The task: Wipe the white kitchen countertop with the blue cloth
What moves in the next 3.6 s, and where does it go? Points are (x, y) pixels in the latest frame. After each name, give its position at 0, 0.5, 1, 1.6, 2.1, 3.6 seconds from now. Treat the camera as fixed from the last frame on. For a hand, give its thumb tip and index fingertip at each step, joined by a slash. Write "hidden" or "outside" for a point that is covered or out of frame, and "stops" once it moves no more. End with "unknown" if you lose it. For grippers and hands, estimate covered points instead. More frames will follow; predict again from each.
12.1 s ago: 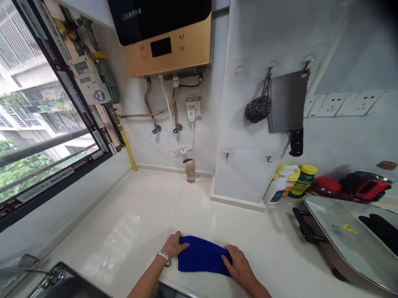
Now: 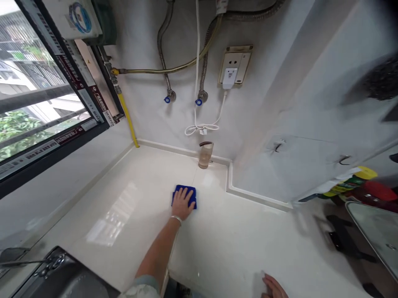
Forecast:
blue cloth: (185, 197) (115, 213) (196, 233) (248, 259) (292, 289) (310, 206)
left hand: (194, 203)/(192, 191) (125, 210)/(118, 203) (202, 245)/(204, 227) (220, 237)/(223, 224) (196, 206)/(193, 195) unknown

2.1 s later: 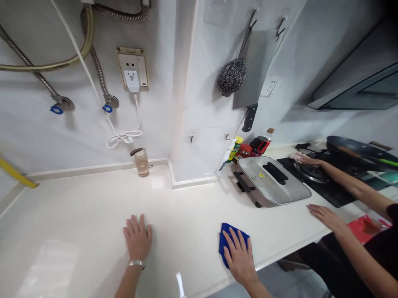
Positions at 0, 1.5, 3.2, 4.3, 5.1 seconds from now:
blue cloth: (234, 243) (225, 175) (253, 219) (161, 184) (154, 231)
right hand: (224, 248)/(222, 232) (221, 174)/(225, 168) (245, 216)/(246, 207) (155, 188)/(154, 178) (144, 244)/(141, 226)

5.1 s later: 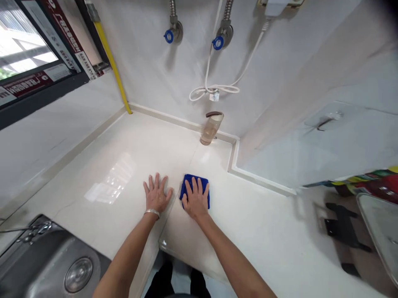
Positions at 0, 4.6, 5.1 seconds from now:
blue cloth: (195, 191) outside (295, 229)
right hand: (183, 195)/(186, 181) outside/(380, 294) (283, 224)/(291, 215)

